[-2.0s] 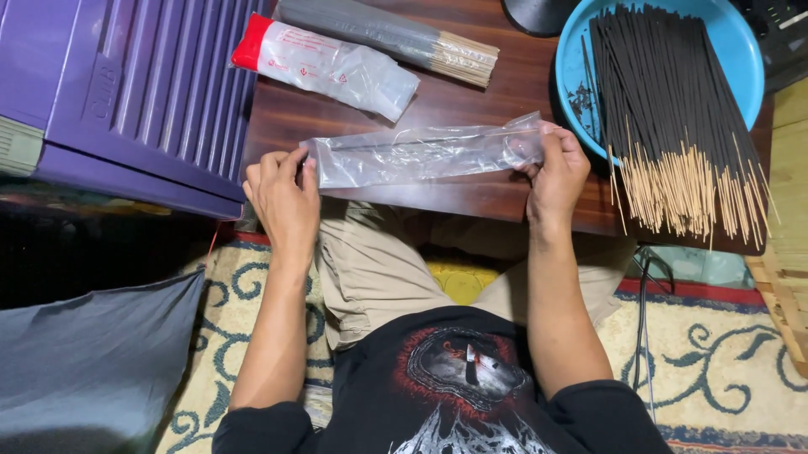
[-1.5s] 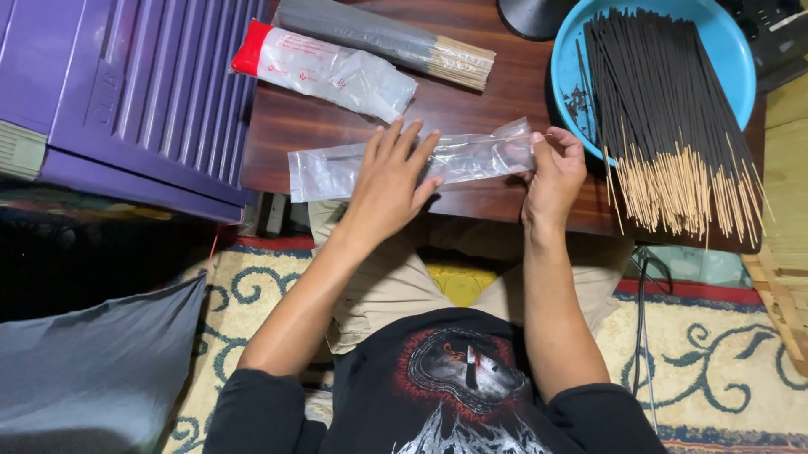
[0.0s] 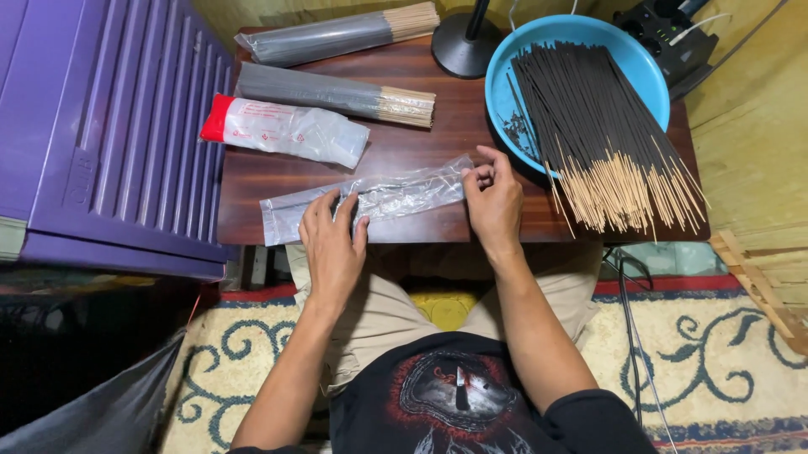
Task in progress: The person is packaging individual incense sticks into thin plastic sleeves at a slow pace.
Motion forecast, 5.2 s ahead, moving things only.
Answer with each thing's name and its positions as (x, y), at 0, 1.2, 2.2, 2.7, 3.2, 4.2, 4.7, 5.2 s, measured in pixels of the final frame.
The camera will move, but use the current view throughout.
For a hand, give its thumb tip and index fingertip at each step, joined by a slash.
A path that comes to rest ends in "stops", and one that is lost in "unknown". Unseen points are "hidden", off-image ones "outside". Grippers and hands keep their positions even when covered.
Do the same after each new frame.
black incense stick: hidden hidden hidden hidden (645, 135) (741, 90) (714, 123) (601, 163)
left hand: (368, 219)/(356, 195) (369, 215)/(373, 194) (408, 200)/(399, 181) (410, 204)/(401, 179) (416, 207)/(404, 179) (412, 201)/(417, 185) (397, 198)/(400, 185) (427, 181)/(430, 155)
right hand: (468, 177)/(477, 153) (472, 211)/(482, 184) (626, 129)/(634, 135) (631, 124)/(643, 132) (639, 112)/(639, 108) (691, 94)/(690, 81) (718, 124)/(711, 114) (620, 163)/(613, 148)

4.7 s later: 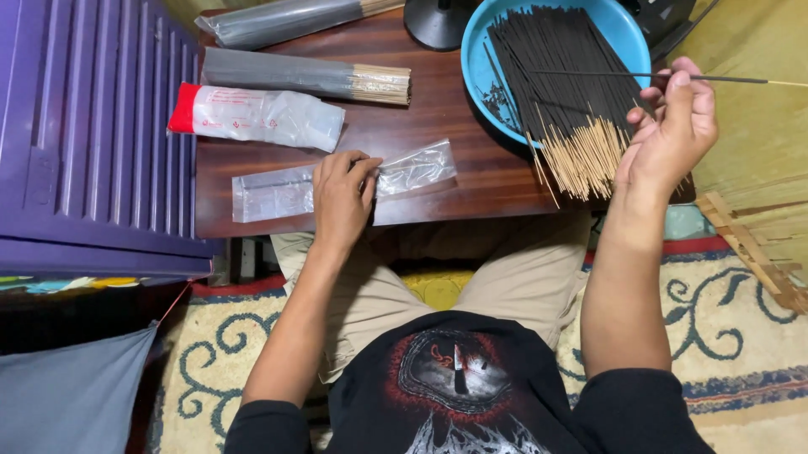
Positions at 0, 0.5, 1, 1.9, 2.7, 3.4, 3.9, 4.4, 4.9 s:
black incense stick: (682, 77) (574, 125) (553, 138) (523, 142) (608, 173) (574, 189) (538, 187) (517, 183) (508, 175)
left hand: (375, 176)/(377, 162) (400, 154)/(401, 127) (414, 161)/(413, 146) (382, 155)/(379, 142) (402, 188)/(399, 168) (408, 186)/(405, 181) (409, 179)/(409, 176) (411, 177)/(412, 172) (414, 177)/(414, 170)
right hand: (686, 77)/(679, 69) (591, 124)/(585, 110) (564, 138)/(556, 126) (556, 146)/(555, 134) (640, 177)/(636, 180) (617, 193)/(613, 199) (570, 189)/(570, 192) (542, 180)/(541, 176) (532, 173)/(528, 171)

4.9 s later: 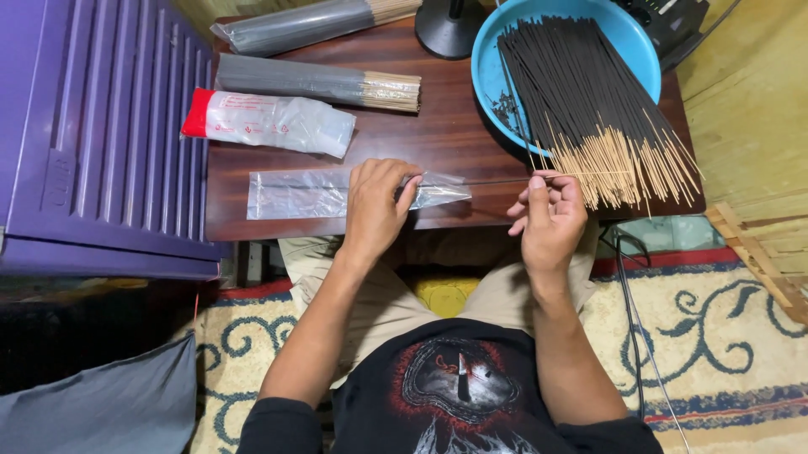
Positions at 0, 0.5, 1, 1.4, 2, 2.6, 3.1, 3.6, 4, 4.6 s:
black incense stick: (518, 179) (505, 181) (481, 177) (471, 176) (431, 183) (410, 183) (378, 185) (373, 182) hidden hidden
blue bowl of incense sticks: (566, 76) (566, 76) (566, 76) (566, 76) (566, 76) (566, 76) (566, 76) (566, 76) (566, 76) (572, 92)
right hand: (542, 178)/(538, 176) (525, 178)/(525, 177) (512, 173)/(510, 169) (499, 172)/(499, 166) (513, 169)/(514, 155) (486, 172)/(518, 153) (470, 176)/(474, 156) (480, 171)/(467, 152) (532, 159)/(514, 156) (546, 161)/(527, 164)

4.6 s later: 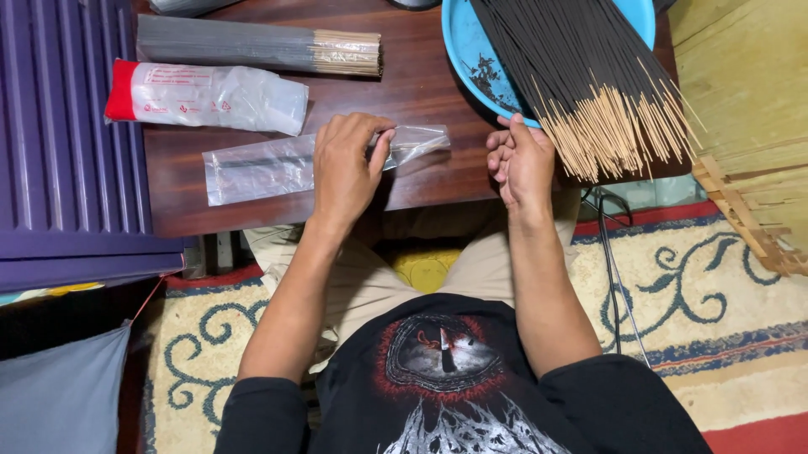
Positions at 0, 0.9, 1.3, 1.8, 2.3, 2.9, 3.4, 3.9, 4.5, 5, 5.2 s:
clear plastic sleeve: (327, 161) (327, 165) (329, 160) (340, 158) (348, 153) (350, 144) stops
left hand: (393, 134)/(393, 129) (392, 136)/(392, 129) (401, 130)/(401, 125) (397, 142)/(393, 114) (331, 174)/(319, 152) (343, 169)/(325, 148) (342, 168)/(325, 147) unknown
right hand: (522, 115)/(503, 120) (550, 119)/(532, 128) (446, 147)/(460, 134) (441, 133)/(449, 133) (452, 130)/(455, 131) (451, 129)/(456, 125) (450, 129)/(455, 123) (451, 129)/(455, 125) (451, 128)/(454, 124) (455, 132)/(463, 132) (459, 131)/(467, 130)

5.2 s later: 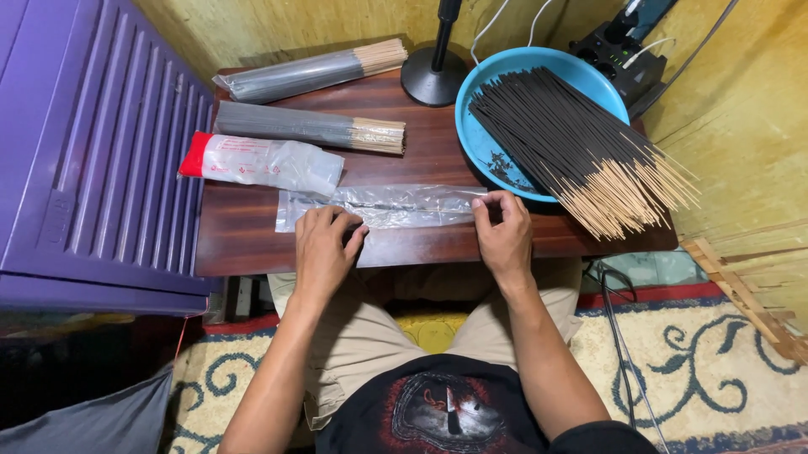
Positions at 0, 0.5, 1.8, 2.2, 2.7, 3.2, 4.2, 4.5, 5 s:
black incense stick: hidden hidden hidden hidden hidden (569, 159) (498, 195) (480, 184) (481, 192)
left hand: (367, 231)/(359, 223) (366, 232)/(359, 220) (373, 228)/(366, 217) (371, 230)/(363, 213) (370, 230)/(363, 215) (367, 225)/(358, 210) (369, 185)/(377, 171) (354, 187)/(361, 176) (369, 200)/(370, 189)
right hand: (474, 204)/(481, 204) (472, 204)/(480, 205) (555, 212)/(563, 196) (562, 212)/(568, 203) (570, 202)/(578, 199) (609, 197)/(612, 198) (553, 203)/(553, 198) (540, 194)/(565, 177) (406, 207)/(410, 189)

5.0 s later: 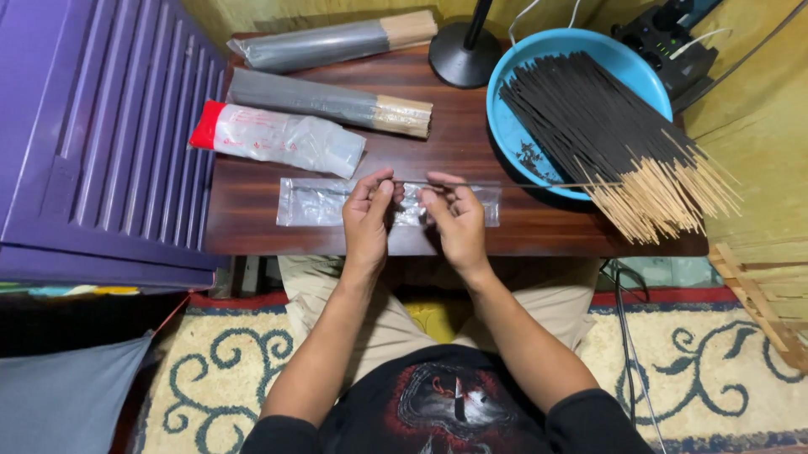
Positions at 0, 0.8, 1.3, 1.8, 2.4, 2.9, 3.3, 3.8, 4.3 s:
black incense stick: (508, 184) (493, 187) (487, 184) (477, 187) (473, 186) (454, 187) (448, 186) stops
left hand: (387, 184)/(389, 172) (410, 191)/(409, 179) stops
right hand: (426, 194)/(431, 175) (431, 188)/(430, 184) (444, 188)/(441, 183) (448, 189)/(446, 180) (447, 188)/(444, 184) (463, 186)/(461, 183) (475, 187)/(474, 179) (469, 187)/(468, 183) (478, 189)/(479, 181)

